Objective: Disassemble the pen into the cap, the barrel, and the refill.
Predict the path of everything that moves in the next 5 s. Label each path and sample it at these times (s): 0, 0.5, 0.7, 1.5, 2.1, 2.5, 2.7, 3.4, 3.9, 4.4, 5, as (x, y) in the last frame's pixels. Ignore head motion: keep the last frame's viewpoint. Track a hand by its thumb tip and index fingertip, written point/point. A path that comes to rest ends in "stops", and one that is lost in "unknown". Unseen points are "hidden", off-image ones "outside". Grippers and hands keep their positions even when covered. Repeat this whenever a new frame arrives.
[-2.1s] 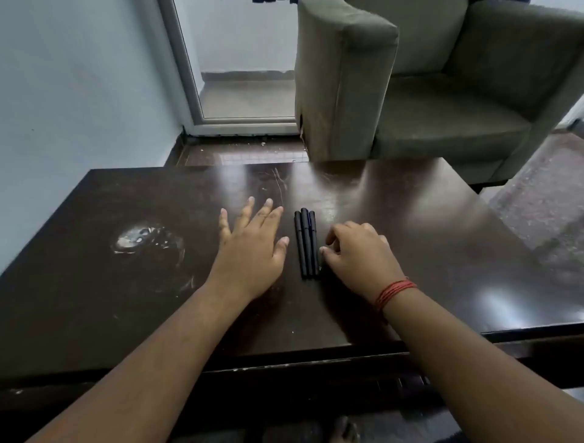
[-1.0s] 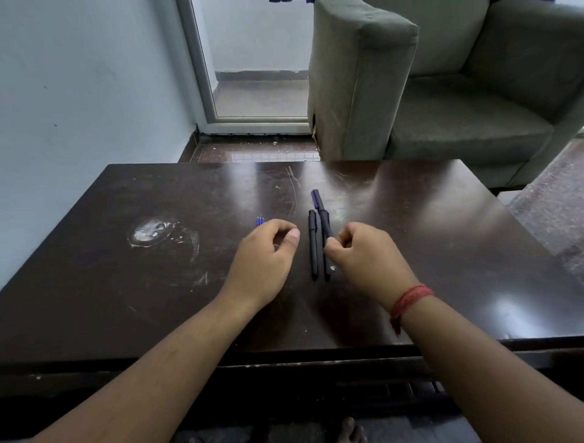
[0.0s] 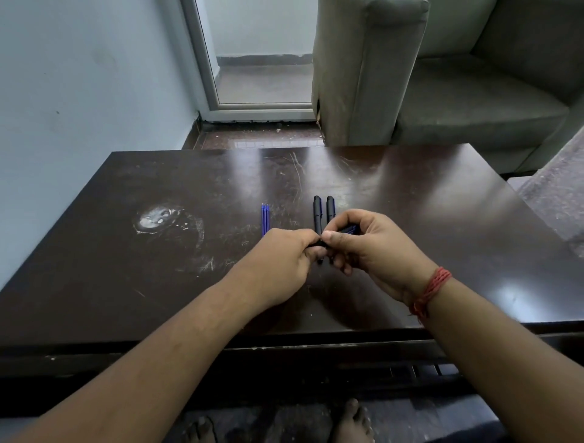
black pen barrel: (308, 245) (252, 267) (281, 269) (303, 280) (306, 277) (313, 242) (321, 236) stops
black pen cap with blue clip: (348, 231) (378, 226) (377, 226) hidden hidden hidden hidden hidden (375, 265) stops
black pen grip section with blue tip: hidden (279, 211) (274, 214) (295, 228) (292, 224) (270, 214) (272, 215) (281, 232) stops
left hand: (320, 245)/(315, 255) (271, 225)/(282, 238) (280, 224)/(286, 235) (303, 241)/(308, 250) (304, 237)/(307, 245) (280, 212)/(281, 216) (280, 213)/(282, 218) (289, 219)/(278, 246) (288, 219)/(281, 243) (288, 218)/(286, 246) (289, 219)/(286, 244)
right hand: (324, 236)/(328, 237) (362, 233)/(359, 232) (369, 229)/(377, 229) (355, 237)/(371, 237) (323, 240)/(334, 248) (315, 246)/(310, 262) (328, 232)/(317, 251) (331, 235)/(331, 232) (334, 233)/(335, 230) (334, 239)/(335, 231) (330, 235)/(334, 227)

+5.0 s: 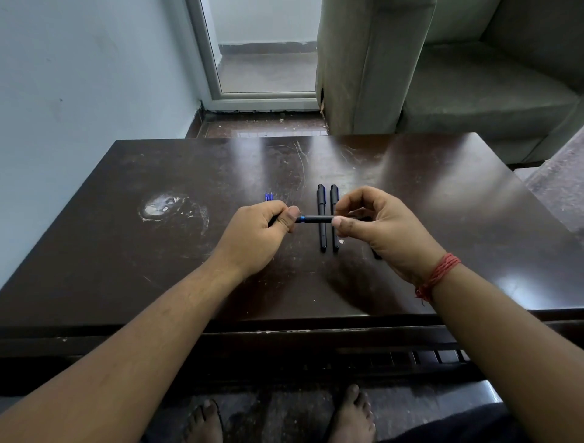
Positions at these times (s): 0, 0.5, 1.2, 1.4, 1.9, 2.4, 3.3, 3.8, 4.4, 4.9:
black pen barrel: (327, 219) (332, 219) (384, 204) (388, 207) (337, 231) (352, 229) (352, 237) stops
black pen grip section with blue tip: (288, 219) (290, 219) (276, 207) (275, 205) (289, 194) (267, 186) (315, 220) (378, 202) (356, 237) (360, 241)
blue ink refill: hidden hidden (322, 203) (332, 197) (291, 201) (267, 205) (305, 240) (305, 234) (304, 237) (311, 232)
left hand: (293, 207)/(291, 232) (291, 206)/(290, 232) (272, 194)/(276, 218) (269, 192)/(273, 215) (282, 191)/(297, 205) (257, 182)/(271, 198) (308, 211)/(315, 230) (301, 209)/(311, 228) (301, 214)/(311, 231) (308, 231)/(318, 224)
right hand: (335, 222)/(338, 215) (341, 225)/(340, 215) (390, 206)/(384, 203) (394, 209)/(388, 208) (343, 236)/(340, 239) (349, 232)/(355, 228) (317, 225)/(315, 216) (386, 212)/(392, 208) (357, 238)/(366, 239) (313, 242)/(327, 247)

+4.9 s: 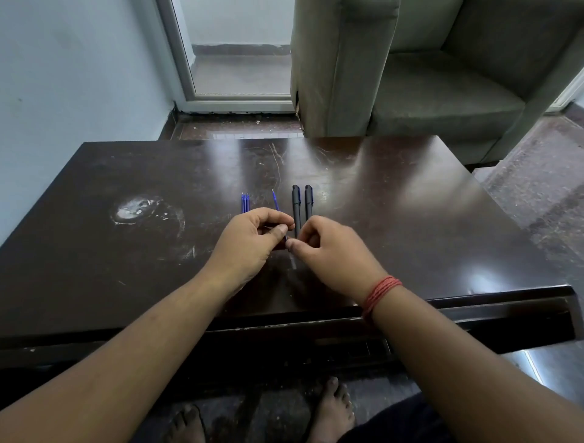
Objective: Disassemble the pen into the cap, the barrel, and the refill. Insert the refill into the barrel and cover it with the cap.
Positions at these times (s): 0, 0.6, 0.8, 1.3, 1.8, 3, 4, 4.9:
black pen barrel: (325, 238) (325, 238) (325, 238) (325, 238) (325, 238) (208, 214) (210, 217) (223, 225)
blue ink refill: (284, 229) (364, 200) (407, 205) (407, 217) hidden (401, 218) stops
blue ink refill: (247, 204) (247, 204) (247, 204) (247, 204) (247, 204) (247, 204) (245, 215) (248, 211)
left hand: (283, 229)/(292, 222) (286, 223)/(289, 206) (287, 229)/(287, 205) (283, 231)/(276, 200) (269, 222)/(259, 190) (215, 197)/(220, 208) (209, 199)/(212, 206) (224, 210)/(226, 217)
right hand: (287, 239)/(301, 244) (369, 210)/(372, 217) (411, 218)/(415, 223) (412, 227)/(417, 232) (361, 210)/(371, 219) (256, 229)/(266, 234) (252, 225)/(260, 224) (261, 227)/(265, 228)

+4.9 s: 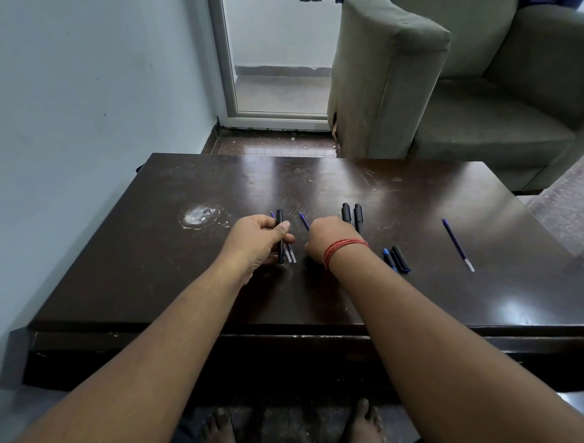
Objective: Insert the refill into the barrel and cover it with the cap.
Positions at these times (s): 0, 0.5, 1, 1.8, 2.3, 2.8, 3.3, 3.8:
black pen barrel: (280, 237) (282, 239) (315, 248) (341, 261) (339, 256) (336, 257) (335, 258) (341, 265)
black pen grip section with blue tip: (390, 259) (390, 259) (390, 259) (390, 259) (390, 259) (390, 259) (380, 235) (378, 198)
blue ink refill: (307, 226) (309, 219) (355, 181) (380, 197) (361, 214) (353, 224) (350, 225) (359, 231)
left hand: (287, 223)/(288, 229) (289, 224)/(288, 232) (323, 234)/(323, 239) (355, 255)/(359, 256) (353, 249)/(364, 248) (352, 250)/(355, 248) (348, 250)/(352, 249) (353, 260)/(358, 258)
right hand: (316, 241)/(319, 242) (317, 238)/(322, 238) (351, 205)/(348, 203) (366, 218)/(364, 215) (353, 213)/(351, 224) (398, 242)/(409, 246) (380, 237)/(390, 245) (381, 199)/(381, 193)

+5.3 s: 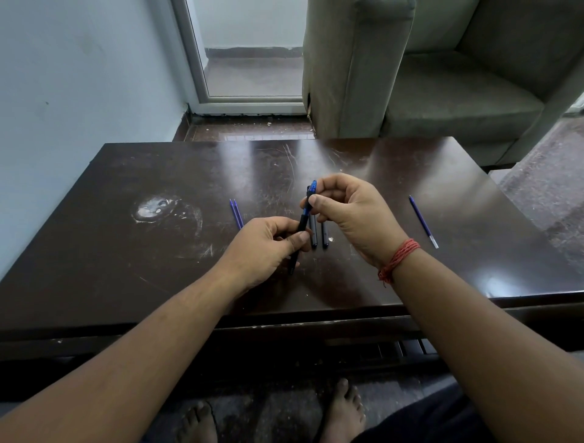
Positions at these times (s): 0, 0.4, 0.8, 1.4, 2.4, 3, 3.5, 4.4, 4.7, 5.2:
black pen barrel: (297, 244) (291, 231) (281, 227) (279, 227) (281, 227) (281, 226) (285, 225) (280, 229) (283, 231) (287, 234)
black pen cap with blue clip: hidden hidden hidden hidden hidden hidden hidden (357, 217) (351, 200) (352, 206)
black pen grip section with blue tip: (310, 196) (314, 201) (314, 218) (317, 216) (317, 217) (317, 217) (314, 215) (315, 214) (318, 216) (324, 220)
left hand: (305, 234)/(312, 235) (298, 228)/(307, 225) (289, 226)/(294, 218) (289, 224)/(293, 220) (291, 226)/(294, 219) (292, 226)/(296, 221) (291, 226)/(293, 221) (290, 228)/(293, 223) (294, 231)/(296, 225) (298, 233)/(302, 228)
right hand: (312, 199)/(311, 192) (313, 206)/(308, 190) (309, 210)/(314, 217) (318, 224)/(312, 206) (316, 218)/(313, 216) (315, 216)/(312, 215) (315, 211)/(313, 215) (360, 221)/(365, 222) (360, 199)/(346, 199) (351, 214)/(337, 208)

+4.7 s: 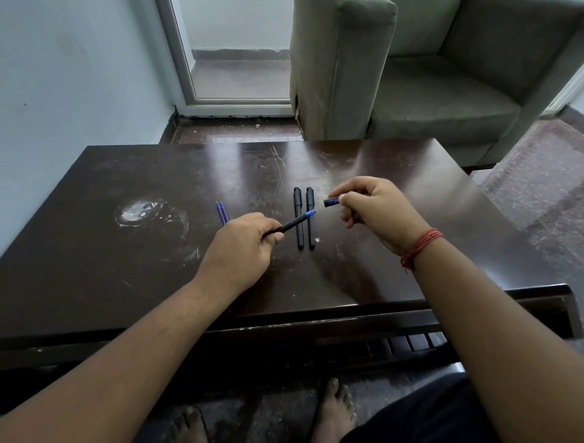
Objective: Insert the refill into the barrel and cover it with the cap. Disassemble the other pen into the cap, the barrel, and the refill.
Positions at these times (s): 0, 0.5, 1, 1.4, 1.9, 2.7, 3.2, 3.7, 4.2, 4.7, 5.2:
black pen barrel: (269, 233) (274, 235) (273, 235) (265, 234) (267, 236) (279, 235) (234, 241) (181, 242) (181, 236) (180, 239) (178, 243)
black pen cap with blue clip: (335, 201) (336, 206) (320, 214) (300, 202) (297, 203) (290, 201) (244, 186) (185, 207) stops
left hand: (280, 232)/(282, 226) (284, 234)/(288, 229) (284, 233)/(288, 227) (277, 230)/(287, 232) (277, 233)/(287, 236) (288, 237)/(283, 244) (247, 215)/(234, 225) (189, 223)/(177, 230) (191, 224)/(178, 232) (190, 210)/(176, 218) (269, 230)/(260, 237)
right hand: (344, 200)/(331, 200) (337, 214)/(322, 209) (305, 222)/(305, 210) (289, 203)/(291, 197) (278, 208)/(287, 190) (281, 217)/(285, 221) (268, 212)/(266, 214) (249, 226)/(249, 232) (251, 225)/(253, 231) (263, 215)/(263, 222) (310, 211)/(317, 219)

